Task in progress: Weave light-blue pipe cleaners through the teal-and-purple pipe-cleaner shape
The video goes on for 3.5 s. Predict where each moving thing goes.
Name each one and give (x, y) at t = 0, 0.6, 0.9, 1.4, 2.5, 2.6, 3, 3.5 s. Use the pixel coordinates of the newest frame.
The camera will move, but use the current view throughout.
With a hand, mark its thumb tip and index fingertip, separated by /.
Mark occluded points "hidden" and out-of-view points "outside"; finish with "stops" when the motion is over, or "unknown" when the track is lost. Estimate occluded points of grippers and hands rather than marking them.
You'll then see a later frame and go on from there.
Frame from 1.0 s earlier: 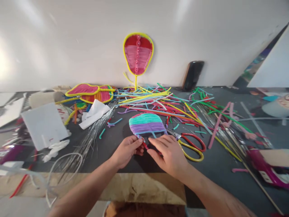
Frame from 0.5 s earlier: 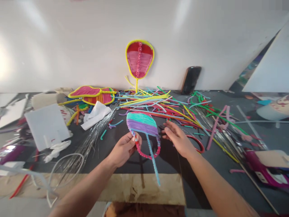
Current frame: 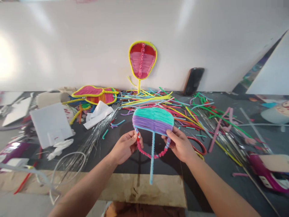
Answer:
teal-and-purple pipe-cleaner fan: (154, 127) (153, 127) (152, 127) (148, 133) (152, 131) (152, 131) (150, 143) (151, 150)
left hand: (138, 135)/(140, 139) (139, 135)/(139, 135) (138, 135)/(139, 136) (135, 146)/(139, 150) (136, 142)/(140, 143) (135, 138)/(141, 132) (140, 137)/(141, 133) (138, 132)/(140, 132)
right hand: (166, 130)/(164, 129) (165, 131)/(164, 131) (165, 131)/(162, 131) (161, 136)/(158, 136) (166, 133)/(163, 133) (167, 132)/(164, 130) (166, 133)/(160, 130) (163, 136)/(159, 134)

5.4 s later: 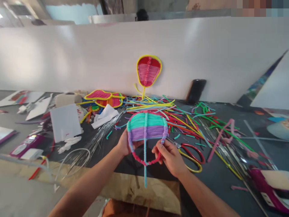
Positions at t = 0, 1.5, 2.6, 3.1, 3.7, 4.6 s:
teal-and-purple pipe-cleaner fan: (146, 134) (154, 135) (154, 141) (150, 142) (148, 147) (151, 160)
left hand: (132, 122)/(142, 129) (147, 139)/(144, 137) (145, 136)/(146, 135) (142, 134)/(143, 132) (138, 129)/(140, 134) (147, 139)/(150, 138)
right hand: (157, 144)/(156, 149) (162, 138)/(162, 140) (165, 136)/(163, 134) (163, 137)/(161, 133) (162, 136)/(160, 138) (162, 137)/(157, 134)

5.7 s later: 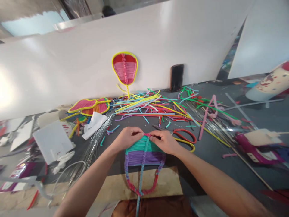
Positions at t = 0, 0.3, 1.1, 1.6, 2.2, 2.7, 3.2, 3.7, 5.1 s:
teal-and-purple pipe-cleaner fan: (144, 160) (144, 160) (134, 151) (134, 152) (136, 154) (135, 155) (135, 155) (134, 155) (133, 152)
left hand: (142, 134)/(144, 138) (144, 134)/(145, 138) (130, 138)/(135, 132) (130, 139)/(138, 135) (130, 141)/(138, 136) (135, 146)/(138, 136) (135, 156)/(137, 134) (119, 163)/(122, 151) (128, 173)/(127, 173)
right hand: (149, 137)/(145, 137) (149, 137)/(146, 138) (153, 134)/(148, 133) (140, 166)/(135, 161) (146, 204)/(137, 196) (145, 207)/(138, 204) (145, 209)/(140, 204) (158, 159)/(154, 150) (146, 173)/(145, 173)

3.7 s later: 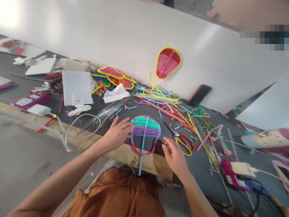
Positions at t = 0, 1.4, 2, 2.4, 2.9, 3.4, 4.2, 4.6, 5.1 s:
teal-and-purple pipe-cleaner fan: (145, 133) (144, 131) (143, 131) (143, 130) (143, 130) (143, 130) (144, 130) (144, 130) (145, 127)
left hand: (130, 133)/(135, 126) (134, 144)/(133, 144) (137, 146)/(136, 147) (136, 145)/(135, 147) (136, 146)/(134, 147) (135, 145)/(133, 147) (131, 174)/(139, 163) (133, 173)/(139, 162) (135, 166)/(140, 164)
right hand: (164, 145)/(162, 138) (149, 151)/(147, 151) (140, 162)/(135, 158) (144, 153)/(141, 153) (145, 152)/(142, 150) (149, 149)/(146, 153) (153, 152)/(149, 148) (149, 151)/(146, 152) (154, 149)/(152, 143)

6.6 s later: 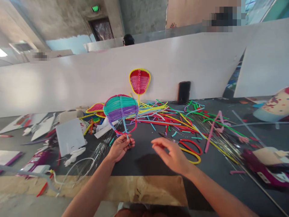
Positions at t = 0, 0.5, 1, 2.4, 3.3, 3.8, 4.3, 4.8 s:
teal-and-purple pipe-cleaner fan: (122, 113) (124, 113) (124, 113) (143, 144) (155, 157) (155, 156) (154, 154) (147, 142)
light-blue pipe cleaner: hidden hidden hidden (165, 106) (175, 174) (177, 173) (163, 165) (156, 151)
left hand: (131, 138)/(131, 135) (131, 138)/(131, 135) (130, 138)/(131, 135) (119, 173)/(124, 163) (143, 170)/(146, 169) (143, 162)/(148, 164) (135, 151)/(136, 154) (135, 135)/(135, 137)

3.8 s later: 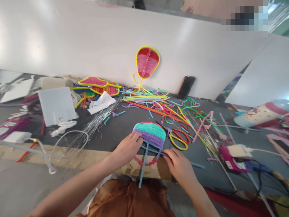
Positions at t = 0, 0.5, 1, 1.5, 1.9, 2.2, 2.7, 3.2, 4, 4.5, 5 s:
teal-and-purple pipe-cleaner fan: (149, 139) (149, 138) (144, 126) (145, 126) (146, 126) (145, 127) (145, 127) (145, 126) (143, 128) (143, 127) (143, 124)
light-blue pipe cleaner: (166, 155) (156, 148) (152, 135) (153, 139) (154, 139) (154, 139) (154, 139) (154, 139) (153, 140) (152, 134) (153, 133)
red-and-yellow-handled scissors: (174, 134) (174, 134) (174, 134) (172, 132) (172, 130) (172, 131) (170, 133) (171, 135) (185, 132) stops
left hand: (136, 144)/(141, 146) (132, 132)/(131, 135) (134, 117)/(133, 119) (132, 114)/(131, 116) (132, 114)/(131, 116) (131, 114)/(130, 115) (132, 114)/(131, 116) (132, 113)/(131, 116) (135, 118)/(133, 116) (133, 120)/(137, 115) (132, 114)/(134, 115)
right hand: (166, 154)/(163, 153) (160, 146)/(158, 148) (149, 128)/(149, 130) (169, 133)/(169, 127) (169, 128)/(170, 128) (169, 128)/(171, 129) (169, 132)/(170, 128) (170, 131)/(169, 128) (157, 127)/(157, 124) (157, 122)/(156, 118) (162, 140)/(159, 133)

